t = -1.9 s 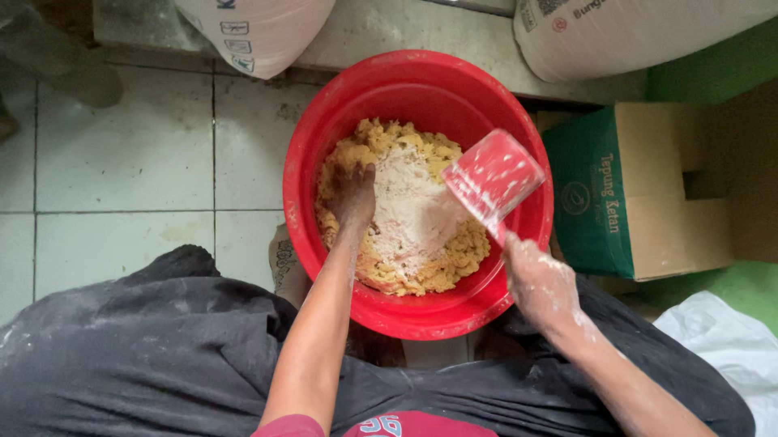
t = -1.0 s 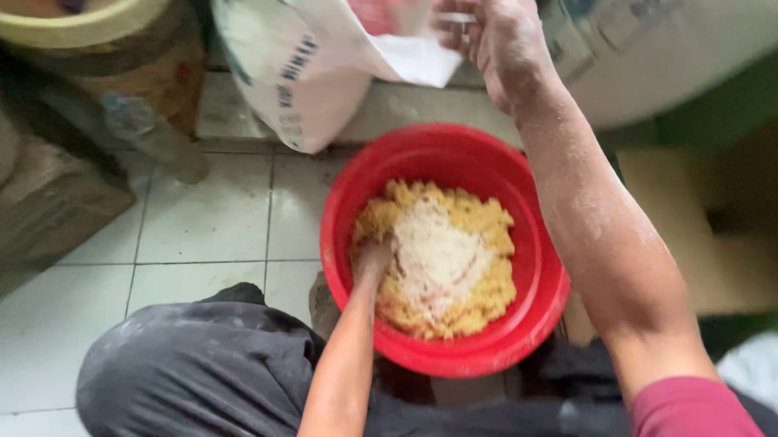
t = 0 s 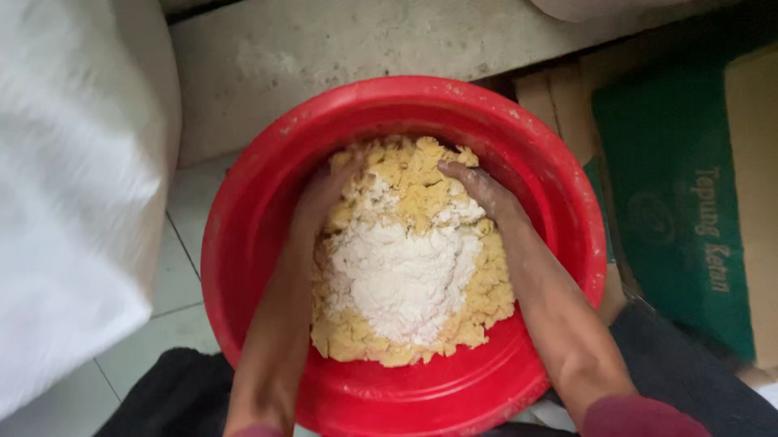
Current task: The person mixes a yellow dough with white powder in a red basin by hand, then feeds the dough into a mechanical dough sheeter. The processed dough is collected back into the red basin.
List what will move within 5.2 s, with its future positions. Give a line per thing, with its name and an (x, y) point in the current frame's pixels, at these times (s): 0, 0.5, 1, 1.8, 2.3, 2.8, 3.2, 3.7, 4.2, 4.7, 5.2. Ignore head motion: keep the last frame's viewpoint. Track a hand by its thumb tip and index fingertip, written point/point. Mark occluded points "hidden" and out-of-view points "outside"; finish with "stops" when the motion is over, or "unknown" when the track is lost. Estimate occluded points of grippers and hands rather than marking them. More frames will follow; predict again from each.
yellow dough with white powder: (411, 251) (393, 283) (400, 253) (402, 277) (404, 251) (398, 271) (398, 253) (396, 262) (397, 260) (397, 260) (391, 258)
left hand: (362, 157)/(348, 141) (403, 312)/(392, 238) (372, 287)/(362, 209) (365, 337)/(390, 275) (375, 226)/(366, 179) (396, 365)/(395, 287) (382, 281)/(390, 214) (401, 278)/(379, 267) (360, 310)/(378, 238) (373, 267)/(363, 260) (332, 209)/(307, 177)
right hand: (444, 168)/(446, 175) (442, 304)/(449, 255) (412, 295)/(367, 226) (456, 334)/(408, 305) (397, 198)/(387, 157) (434, 341)/(474, 268) (428, 286)/(391, 233) (419, 273)/(431, 208) (408, 324)/(387, 266) (389, 270)/(417, 272) (444, 225)/(479, 189)

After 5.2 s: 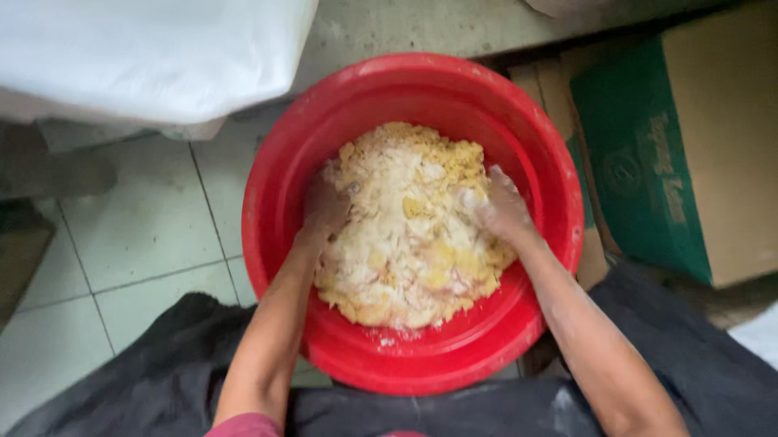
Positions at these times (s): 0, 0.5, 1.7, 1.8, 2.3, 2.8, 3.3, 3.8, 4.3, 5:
yellow dough with white powder: (410, 227) (409, 219) (416, 219) (417, 219) (417, 223) (417, 226) (419, 230) (423, 192) (426, 226) (423, 222)
left hand: (357, 184)/(333, 157) (362, 125)/(359, 120) (412, 245)/(393, 219) (421, 261)/(410, 216) (378, 284)/(378, 222) (389, 210)/(358, 175) (399, 230)/(373, 177) (399, 124)/(382, 98) (401, 165)/(391, 156) (404, 259)/(374, 201)
right hand: (458, 193)/(484, 165) (434, 135)/(432, 142) (397, 186)/(389, 141) (391, 184)/(394, 139) (432, 311)/(411, 243) (407, 173)/(405, 144) (473, 260)/(502, 222) (454, 113)/(452, 112) (445, 190)/(444, 159) (435, 220)/(402, 194)

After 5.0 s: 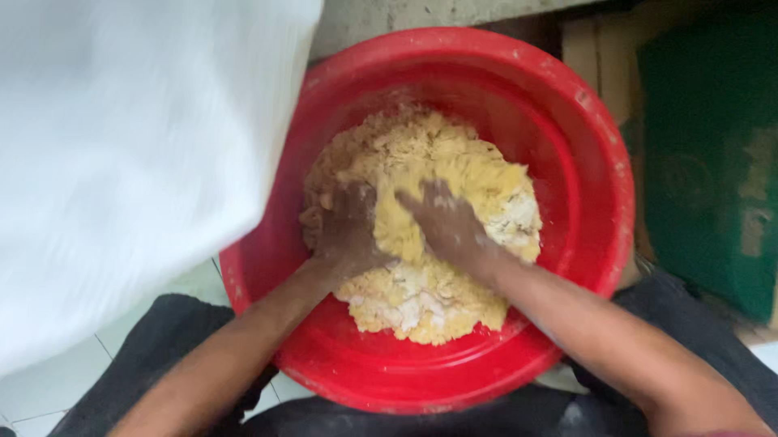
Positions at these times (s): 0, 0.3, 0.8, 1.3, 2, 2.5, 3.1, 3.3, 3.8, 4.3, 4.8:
yellow dough with white powder: (421, 222) (420, 219) (408, 218) (429, 231) (410, 230) (409, 217) (403, 225) (402, 223) (409, 224) (404, 220) (404, 210)
left hand: (392, 262)/(367, 189) (396, 194)/(364, 153) (395, 273)/(368, 256) (419, 253)/(402, 235) (385, 268)/(364, 235) (384, 240)/(376, 163) (379, 241)/(339, 193) (405, 329)/(412, 245) (394, 181)/(362, 125) (380, 296)/(373, 244) (363, 176)/(337, 114)
right hand: (435, 222)/(399, 186) (408, 137)/(411, 96) (466, 252)/(480, 203) (339, 197)/(343, 161) (434, 241)/(452, 191) (401, 267)/(385, 196) (443, 278)/(436, 205) (457, 333)/(442, 271) (416, 155)/(410, 112) (390, 338)/(392, 273) (403, 187)/(391, 143)

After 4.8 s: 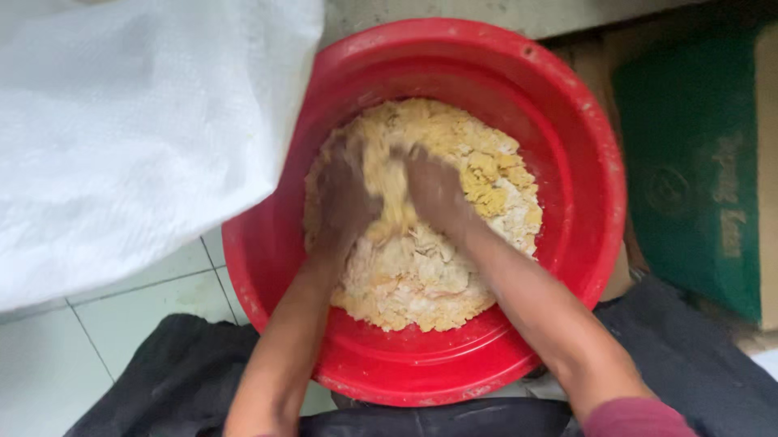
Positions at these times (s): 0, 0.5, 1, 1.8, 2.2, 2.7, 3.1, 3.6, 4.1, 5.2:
left hand: (377, 187)/(348, 132) (384, 255)/(357, 232) (358, 221)/(349, 169) (374, 284)/(376, 266) (413, 126)/(394, 95) (433, 120)/(425, 100) (412, 269)/(419, 206) (395, 300)/(368, 243) (393, 304)/(379, 288) (430, 257)/(409, 234)
right hand: (416, 193)/(399, 153) (415, 262)/(416, 213) (505, 187)/(529, 172) (375, 264)/(388, 226) (499, 183)/(517, 164) (467, 119)/(452, 129) (457, 255)/(466, 208) (418, 246)/(381, 216) (453, 206)/(470, 142) (412, 190)/(440, 129)

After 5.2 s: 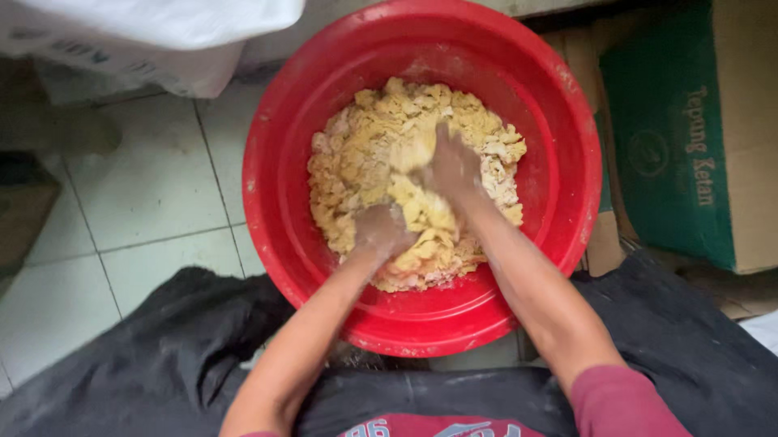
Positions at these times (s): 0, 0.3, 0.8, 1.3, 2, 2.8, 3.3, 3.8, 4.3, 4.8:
yellow dough with white powder: (415, 183) (410, 204) (418, 198) (419, 206) (408, 202) (409, 211) (410, 201) (413, 204) (414, 198) (409, 191)
left hand: (424, 224)/(408, 205) (389, 232)/(385, 228) (367, 172)/(328, 137) (383, 144)/(358, 127) (406, 195)/(406, 200) (391, 202)/(378, 185) (380, 233)/(398, 159) (389, 160)/(368, 147) (417, 231)/(405, 229) (421, 228)/(402, 189)
right hand: (413, 166)/(442, 110) (445, 271)/(449, 221) (388, 118)/(397, 95) (376, 183)/(413, 187) (465, 128)/(460, 126) (444, 164)/(461, 132) (426, 269)/(422, 190) (419, 146)/(427, 104) (412, 105)/(415, 99) (452, 129)/(472, 117)

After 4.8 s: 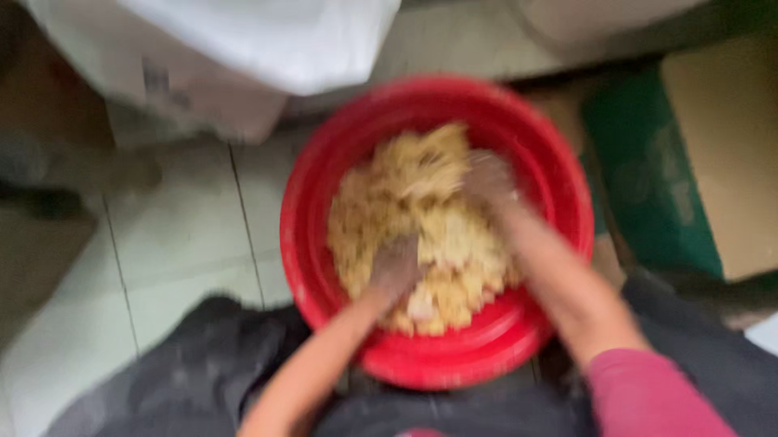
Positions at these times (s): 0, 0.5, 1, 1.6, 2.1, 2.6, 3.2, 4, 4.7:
yellow dough with white powder: (422, 231) (426, 234) (474, 227) (420, 245) (429, 224) (419, 228) (412, 234) (417, 222) (413, 223)
left hand: (435, 262)/(416, 228) (407, 266)/(423, 212) (424, 229)/(417, 197) (365, 240)/(337, 229) (446, 158)/(428, 145) (442, 163)/(420, 165) (374, 255)/(368, 221) (382, 244)/(389, 178) (412, 239)/(391, 227)
right hand: (459, 177)/(474, 168) (471, 275)/(496, 249) (487, 153)/(503, 151) (395, 291)/(405, 252) (499, 172)/(483, 186) (448, 187)/(447, 186) (413, 271)/(398, 205) (433, 290)/(453, 238) (439, 237)/(448, 188)

